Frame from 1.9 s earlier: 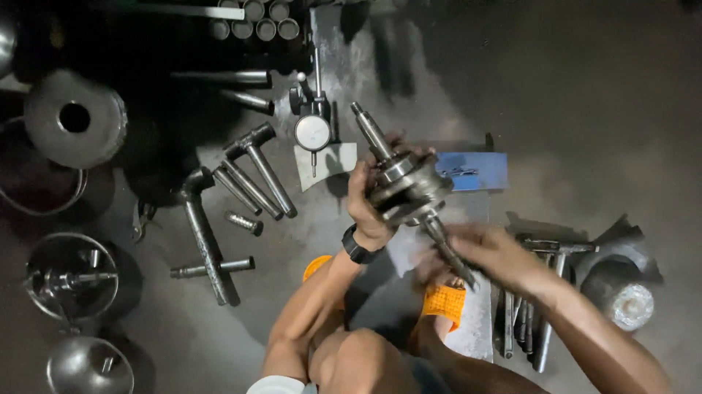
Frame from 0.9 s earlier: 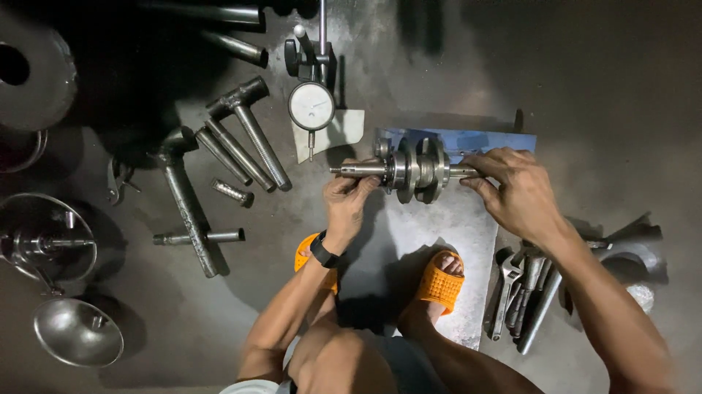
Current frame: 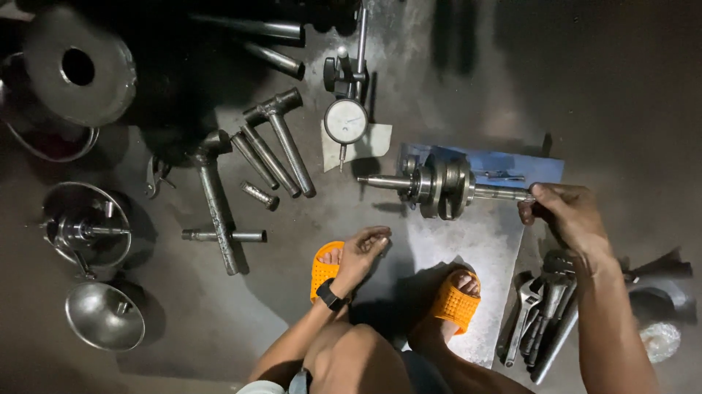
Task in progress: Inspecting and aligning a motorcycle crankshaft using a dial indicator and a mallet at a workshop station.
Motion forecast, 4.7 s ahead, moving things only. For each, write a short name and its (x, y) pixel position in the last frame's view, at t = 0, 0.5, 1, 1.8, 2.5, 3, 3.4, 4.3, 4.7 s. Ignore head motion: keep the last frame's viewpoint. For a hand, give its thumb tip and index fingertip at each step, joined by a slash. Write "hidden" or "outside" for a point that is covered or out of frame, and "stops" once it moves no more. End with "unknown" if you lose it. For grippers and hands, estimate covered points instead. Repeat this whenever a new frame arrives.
dial indicator on magnetic stand: (346, 107) (346, 107) (346, 107) (346, 109) (398, 113) stops
left hand: (387, 240)/(390, 232) (388, 241)/(392, 234) (385, 237)/(390, 231) (342, 89)/(342, 55) (393, 105)/(376, 55) (393, 106)/(374, 55) (388, 105)/(374, 56) (380, 107)/(373, 55) (388, 104)/(374, 56)
right hand: (530, 187)/(525, 206) (529, 200)/(526, 191) (531, 199)/(529, 194) (528, 209)/(528, 195) (532, 204)/(528, 199) (537, 196)/(528, 203) (528, 210)/(529, 196) (534, 205)/(529, 200) (537, 205)/(527, 186)

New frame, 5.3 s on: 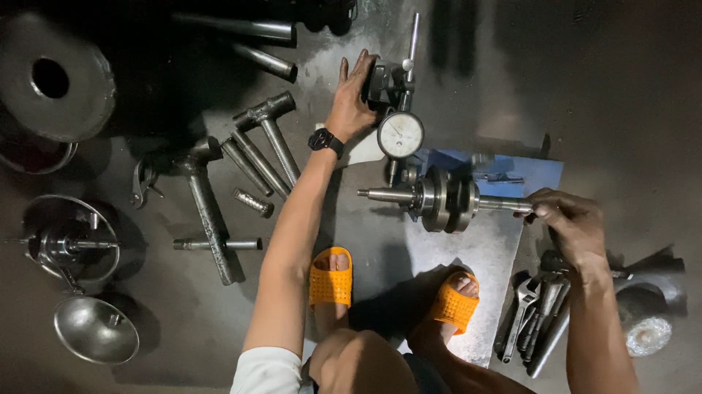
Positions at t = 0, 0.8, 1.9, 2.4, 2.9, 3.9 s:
steel crankshaft with connecting rod: (449, 200) (447, 198) (615, 307) outside outside (458, 215)
left hand: (388, 107)/(370, 55) (392, 217)/(391, 209) outside (379, 148)/(400, 133) (440, 227)/(455, 207) (413, 221)/(411, 218)
right hand: (535, 208)/(532, 202) (519, 227)/(535, 184) (648, 342)/(596, 298) outside outside (505, 225)/(504, 209)

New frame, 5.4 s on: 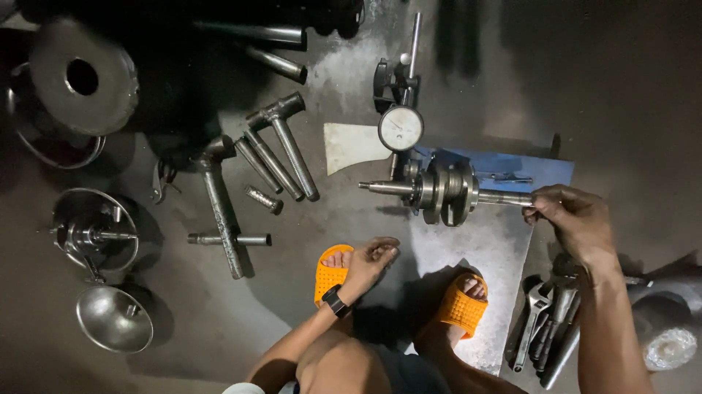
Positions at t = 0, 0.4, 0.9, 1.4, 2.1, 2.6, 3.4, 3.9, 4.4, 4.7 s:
steel crankshaft with connecting rod: (445, 193) (447, 192) (445, 192) (445, 189) (444, 194) (446, 202) (443, 241) (452, 207) (448, 196) (449, 194)
left hand: (396, 252)/(398, 244) (392, 248)/(396, 242) (392, 243)/(396, 237) (403, 191)/(407, 192) (363, 203)/(371, 195) (332, 229)/(336, 227) (404, 200)/(440, 195) (401, 214)/(402, 219) (400, 199)/(399, 217) (401, 199)/(399, 210)
right hand: (533, 204)/(533, 197) (543, 199)/(536, 198) (531, 209)/(534, 194) (483, 126)/(478, 121) (445, 164)/(463, 155) (463, 232)/(476, 225) (490, 325)/(471, 289) (510, 224)/(510, 202) (502, 212)/(502, 193) (499, 216)/(500, 186)

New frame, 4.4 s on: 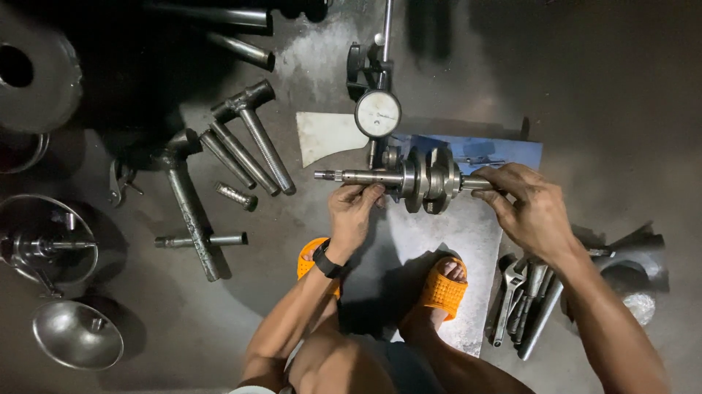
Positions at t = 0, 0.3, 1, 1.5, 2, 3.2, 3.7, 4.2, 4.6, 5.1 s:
steel crankshaft with connecting rod: (428, 181) (429, 178) (432, 174) (435, 174) (435, 175) (437, 177) (429, 177) (423, 171) (423, 176) (475, 241)
left hand: (381, 185)/(381, 204) (382, 186)/(381, 197) (383, 238)/(386, 231) (378, 235)/(383, 229) (377, 233)/(383, 229) (378, 231)/(382, 227) (375, 229)/(380, 224) (371, 197)/(368, 190) (379, 182)/(380, 199) outside
right hand: (482, 193)/(481, 174) (479, 197)/(479, 167) (486, 193)/(489, 171) (487, 195)/(489, 171) (487, 194)/(490, 172) (504, 187)/(493, 165) (476, 200)/(483, 165) (505, 132)/(483, 121) (472, 202)/(469, 192) (491, 303)/(522, 313)

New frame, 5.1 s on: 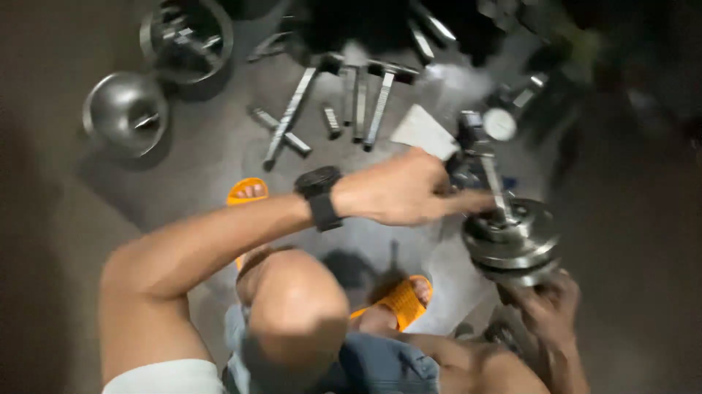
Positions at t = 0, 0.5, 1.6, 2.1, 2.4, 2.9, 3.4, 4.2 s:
steel crankshaft with connecting rod: (512, 241) (303, 161) (63, 140) (134, 216) (136, 263) (106, 238) (94, 179) (105, 183)
small metal ring: hidden hidden hidden hidden hidden (87, 84) (50, 92) hidden
left hand: (486, 199)/(433, 222) (246, 122)/(269, 128) (2, 165)/(37, 154) (87, 211)/(101, 199) (105, 254)/(118, 235) (59, 244)/(81, 214) (50, 186)/(60, 166) (65, 190)/(72, 179)
right hand: (509, 274)/(524, 296) (368, 205)/(355, 175) outside (120, 106)/(120, 104) (151, 108)/(146, 107) (78, 85)/(80, 76) (45, 88)/(55, 76) (15, 164)/outside

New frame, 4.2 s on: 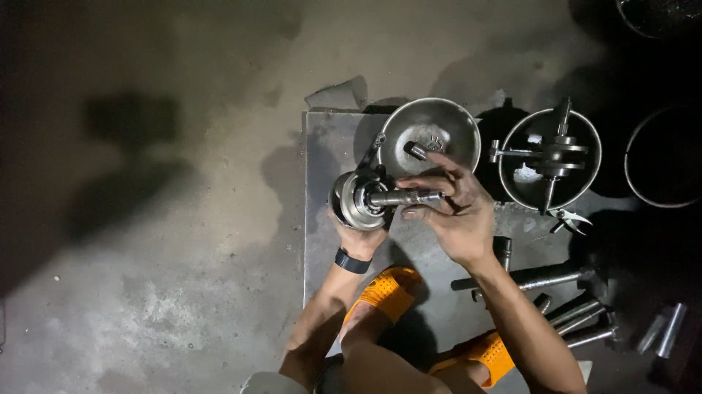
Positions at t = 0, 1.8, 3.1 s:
steel crankshaft with connecting rod: (362, 199) (402, 258) (430, 155)
left hand: (337, 185)/(357, 189) (447, 201)/(434, 210) (392, 178)/(380, 152)
right hand: (398, 217)/(427, 157) (401, 274)/(400, 273) (388, 167)/(391, 166)

